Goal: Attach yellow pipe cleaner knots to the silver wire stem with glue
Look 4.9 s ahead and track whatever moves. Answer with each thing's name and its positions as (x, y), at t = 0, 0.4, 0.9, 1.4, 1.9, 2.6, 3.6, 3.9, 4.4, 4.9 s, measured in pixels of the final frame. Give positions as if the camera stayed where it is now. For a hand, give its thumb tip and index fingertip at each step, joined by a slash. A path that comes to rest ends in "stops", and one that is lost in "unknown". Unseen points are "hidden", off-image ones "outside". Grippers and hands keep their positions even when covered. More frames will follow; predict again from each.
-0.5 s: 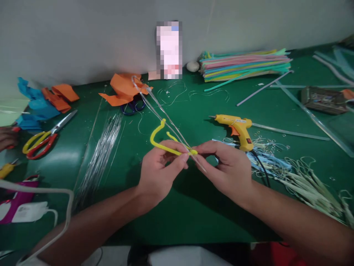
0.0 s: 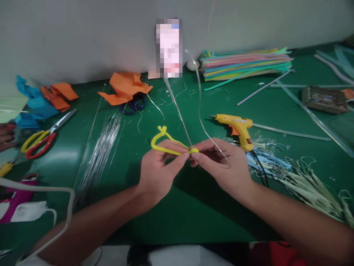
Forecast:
silver wire butterfly frame with yellow pipe cleaner: (191, 148) (195, 145) (199, 144) (202, 143) (205, 141) (192, 145) (192, 147) (193, 146) (187, 153) (184, 152)
left hand: (187, 154)/(188, 157) (182, 150)/(186, 152) (177, 151)/(175, 152) (172, 148)/(168, 149) (160, 144)/(156, 136) (183, 153)/(186, 151) (173, 163)/(182, 155) (187, 172)/(185, 154) (175, 152)/(178, 149) (188, 153)/(192, 148)
right hand: (188, 158)/(193, 154) (194, 151)/(196, 151) (196, 146)/(202, 146) (198, 147)/(204, 147) (203, 143)/(208, 144) (189, 148)/(189, 149) (190, 153)/(188, 154) (191, 151)/(189, 152) (188, 158)/(185, 158) (185, 161)/(183, 161)

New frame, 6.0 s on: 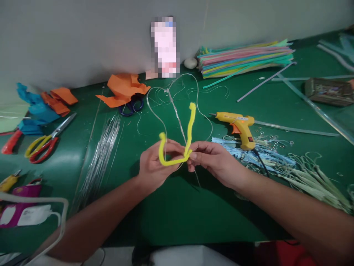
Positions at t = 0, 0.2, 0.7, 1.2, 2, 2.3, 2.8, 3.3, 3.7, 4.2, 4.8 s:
silver wire butterfly frame with yellow pipe cleaner: (187, 151) (186, 152) (187, 155) (187, 153) (186, 154) (185, 153) (186, 153) (186, 153) (188, 158) (187, 154) (191, 143)
left hand: (185, 161)/(184, 154) (186, 160)/(184, 159) (184, 158)/(185, 156) (187, 156)/(182, 152) (191, 158)/(181, 154) (188, 155)/(182, 151) (190, 154)/(183, 149) (190, 157)/(183, 151) (192, 162)/(186, 154) (188, 153)/(185, 148) (191, 155)/(184, 148)
right hand: (188, 155)/(186, 157) (187, 157)/(186, 159) (184, 163)/(186, 163) (187, 159)/(188, 160) (182, 162)/(185, 162) (182, 161)/(188, 160) (185, 148)/(187, 156) (187, 150)/(187, 162) (186, 157)/(195, 165) (187, 153)/(194, 157) (192, 143)/(192, 147)

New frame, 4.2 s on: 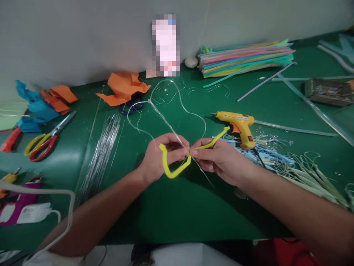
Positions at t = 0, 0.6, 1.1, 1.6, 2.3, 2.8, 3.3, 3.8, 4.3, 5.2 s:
silver wire butterfly frame with yellow pipe cleaner: (188, 153) (192, 142) (192, 142) (190, 146) (190, 144) (187, 146) stops
left hand: (188, 151)/(185, 146) (192, 154)/(185, 147) (188, 154)/(186, 148) (183, 143)/(178, 140) (188, 150)/(184, 147) (187, 147)/(182, 147) (185, 146)/(181, 145) (191, 150)/(185, 146) stops
right hand: (188, 151)/(194, 156) (193, 142)/(193, 145) (192, 144)/(191, 145) (190, 148)/(190, 149) (188, 150)/(190, 150) (196, 145)/(188, 149) (189, 149)/(188, 147) (190, 149)/(193, 150) (189, 150)/(192, 151) (192, 150)/(193, 151)

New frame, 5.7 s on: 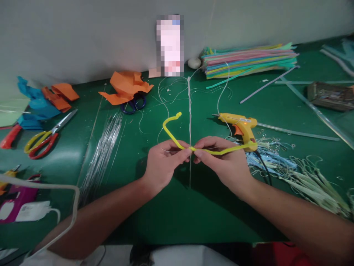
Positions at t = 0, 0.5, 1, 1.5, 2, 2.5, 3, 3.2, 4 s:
left hand: (193, 151)/(190, 149) (182, 142)/(186, 144) (185, 145)/(182, 142) (189, 149)/(184, 143) (187, 148)/(184, 142) (187, 148)/(184, 142) (189, 149)/(185, 143) (189, 149)/(185, 143) (186, 147)/(187, 142)
right hand: (193, 151)/(197, 150) (196, 144)/(200, 146) (193, 147)/(199, 148) (192, 147)/(197, 148) (191, 150)/(196, 150) (192, 149)/(196, 149) (189, 151)/(194, 149) stops

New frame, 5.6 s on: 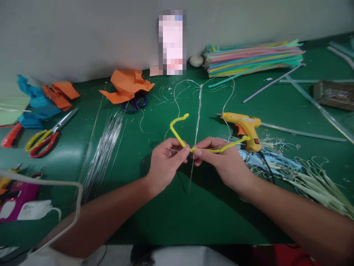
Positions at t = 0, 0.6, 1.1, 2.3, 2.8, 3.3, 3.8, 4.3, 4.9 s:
silver wire butterfly frame with yellow pipe cleaner: (195, 148) (197, 146) (201, 143) (202, 142) (202, 145) (202, 144) (208, 139) (220, 130) (221, 130)
blue-handled scissors: (135, 103) (135, 103) (135, 103) (132, 99) (122, 71) (106, 28) (128, 67) (172, 158) (171, 160)
crumpled orange crepe paper: (128, 85) (128, 85) hidden (105, 83) (108, 93) (105, 87) stops
right hand: (192, 152)/(196, 152) (195, 148)/(198, 149) (200, 146)/(202, 147) (201, 145)/(203, 146) (201, 147)/(203, 148) (201, 147)/(203, 148) (208, 140)/(208, 143) (218, 132)/(217, 135) (221, 132)/(221, 135)

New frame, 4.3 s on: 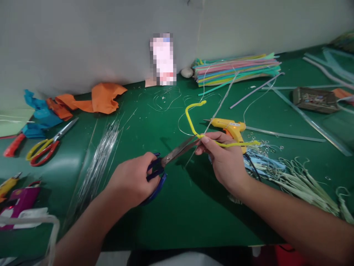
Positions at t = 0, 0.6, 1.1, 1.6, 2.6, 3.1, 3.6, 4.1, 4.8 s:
silver wire butterfly frame with yellow pipe cleaner: (204, 135) (204, 135) (203, 135) (204, 134) (209, 132) (194, 142) (183, 153) (180, 156) (184, 150)
blue-handled scissors: (163, 163) (162, 164) (171, 166) (174, 167) (162, 166) (146, 150) (122, 158) stops
left hand: (159, 176)/(157, 168) (158, 179)/(156, 170) (170, 179)/(166, 175) (174, 177)/(169, 176) (158, 175)/(155, 170) (139, 157)/(139, 150) (165, 142)/(162, 137) (163, 145)/(160, 129) (166, 155)/(164, 134)
right hand: (202, 137)/(202, 140) (204, 137)/(205, 139) (202, 137)/(203, 141) (202, 138)/(205, 143) (209, 132)/(211, 137) (194, 141)/(197, 146) (182, 155)/(187, 158) (178, 156)/(184, 161) (183, 150)/(188, 153)

